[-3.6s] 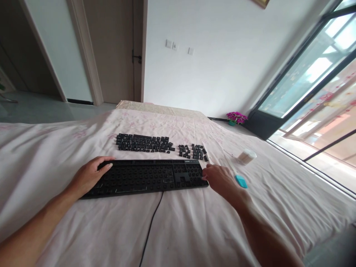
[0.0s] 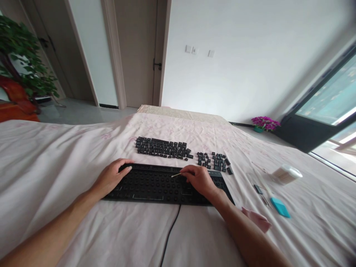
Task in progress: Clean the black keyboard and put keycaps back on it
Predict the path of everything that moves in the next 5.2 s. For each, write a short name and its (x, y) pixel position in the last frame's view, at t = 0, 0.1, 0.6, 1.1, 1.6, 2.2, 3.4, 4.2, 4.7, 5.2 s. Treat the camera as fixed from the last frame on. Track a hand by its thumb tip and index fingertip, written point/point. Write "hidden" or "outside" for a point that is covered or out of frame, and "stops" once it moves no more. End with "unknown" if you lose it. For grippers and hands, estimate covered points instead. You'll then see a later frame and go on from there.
cotton swab: (177, 175) (176, 176) (187, 178) (176, 176) (173, 179) (173, 182) (174, 184) (186, 184) (176, 189) (187, 188)
right hand: (184, 173)/(181, 173) (185, 174)/(180, 175) (198, 178)/(192, 180) (184, 177)/(178, 178) (182, 180)/(175, 182) (183, 182)/(175, 184) (187, 181)/(179, 183) (197, 182)/(189, 184) (187, 185)/(180, 188) (197, 184)/(191, 188)

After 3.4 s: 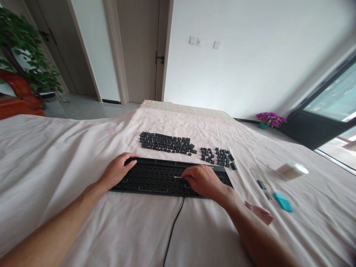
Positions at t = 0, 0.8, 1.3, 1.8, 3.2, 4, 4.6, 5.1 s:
cotton swab: (179, 177) (190, 178) (180, 183) (191, 182) (187, 185) (187, 192) (165, 186) (164, 183)
right hand: (191, 175)/(183, 177) (201, 176)/(193, 178) (191, 179)/(184, 182) (201, 178)/(195, 182) (198, 184)/(197, 191) (199, 188)/(197, 195) (177, 188)/(172, 191) (172, 184)/(167, 183)

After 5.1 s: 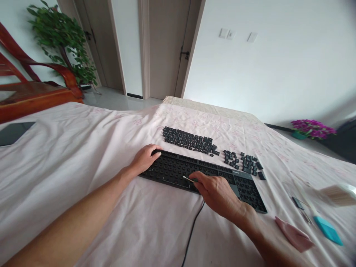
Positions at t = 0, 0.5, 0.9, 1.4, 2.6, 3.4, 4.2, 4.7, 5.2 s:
cotton swab: (189, 179) (168, 178) (166, 173) (168, 171) (147, 166) (156, 172) (160, 162) (155, 163) (155, 151)
left hand: (159, 153)/(163, 149) (155, 147)/(160, 147) (153, 144)/(159, 144) (151, 142)/(158, 143) (151, 144)/(157, 146) (151, 145)/(158, 145) (152, 148)/(159, 146) (151, 147)/(158, 146) (153, 144)/(158, 144)
right hand: (197, 182)/(191, 180) (177, 180)/(172, 182) (175, 174)/(170, 176) (177, 172)/(172, 174) (155, 167)/(150, 168) (165, 172)/(161, 175) (168, 163)/(162, 164) (163, 161)/(158, 162) (162, 153)/(157, 153)

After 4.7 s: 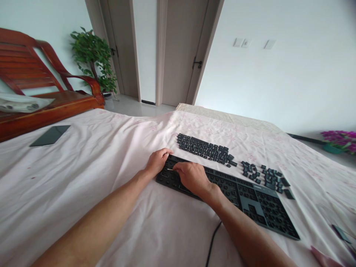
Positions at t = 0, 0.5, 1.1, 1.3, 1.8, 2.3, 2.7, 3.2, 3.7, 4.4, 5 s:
cotton swab: (171, 170) (172, 159) (176, 156) (177, 156) (178, 157) (180, 158) (181, 157) (183, 166) (194, 182) (192, 180) (194, 190)
left hand: (167, 154)/(174, 153) (170, 151)/(174, 151) (177, 155)/(175, 153) (177, 154)/(174, 155) (175, 152)/(174, 159) (175, 153)/(175, 159) (176, 154)/(176, 160) (175, 155)/(178, 156) (173, 159)/(177, 157) stops
right hand: (180, 169)/(174, 169) (179, 161)/(174, 161) (181, 157)/(176, 162) (181, 157)/(178, 163) (184, 156)/(181, 152) (185, 156)/(183, 165) (187, 152)/(182, 161) (190, 163)/(189, 168) (203, 181)/(204, 190) (201, 182)/(195, 182) (204, 192)/(202, 199)

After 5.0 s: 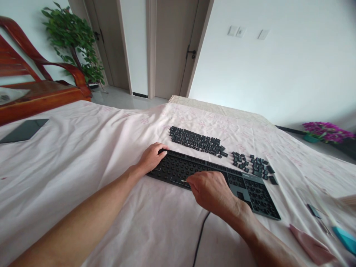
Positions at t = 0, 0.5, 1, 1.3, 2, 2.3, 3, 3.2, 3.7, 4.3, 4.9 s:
cotton swab: (185, 181) (188, 167) (191, 186) (194, 167) (197, 185) (199, 172) (200, 180) (203, 187) (200, 164) (203, 172) (204, 176)
right hand: (195, 183)/(194, 190) (195, 169)/(193, 173) (200, 184)/(200, 193) (201, 168)/(199, 173) (207, 183)/(206, 192) (208, 172)/(207, 178) (209, 180)/(208, 186) (214, 185)/(213, 193) (208, 165)/(205, 169) (211, 172)/(211, 179) (212, 176)/(213, 184)

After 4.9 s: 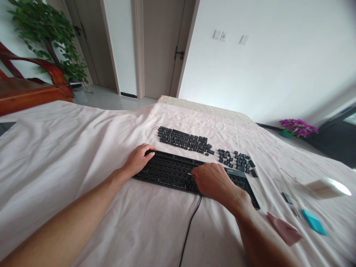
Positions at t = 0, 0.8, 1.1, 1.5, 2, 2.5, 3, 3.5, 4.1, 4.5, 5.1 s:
cotton swab: (190, 174) (193, 185) (198, 182) (193, 167) (197, 181) (199, 185) (196, 179) (192, 160) (195, 169) (192, 169) (194, 177)
right hand: (198, 174)/(199, 181) (203, 183)/(202, 190) (207, 177)/(205, 184) (200, 166)/(196, 168) (207, 178)/(203, 183) (210, 182)/(204, 187) (203, 177)/(200, 182) (198, 165)/(195, 170) (194, 173)/(193, 172) (191, 172)/(189, 172) (193, 180)/(191, 179)

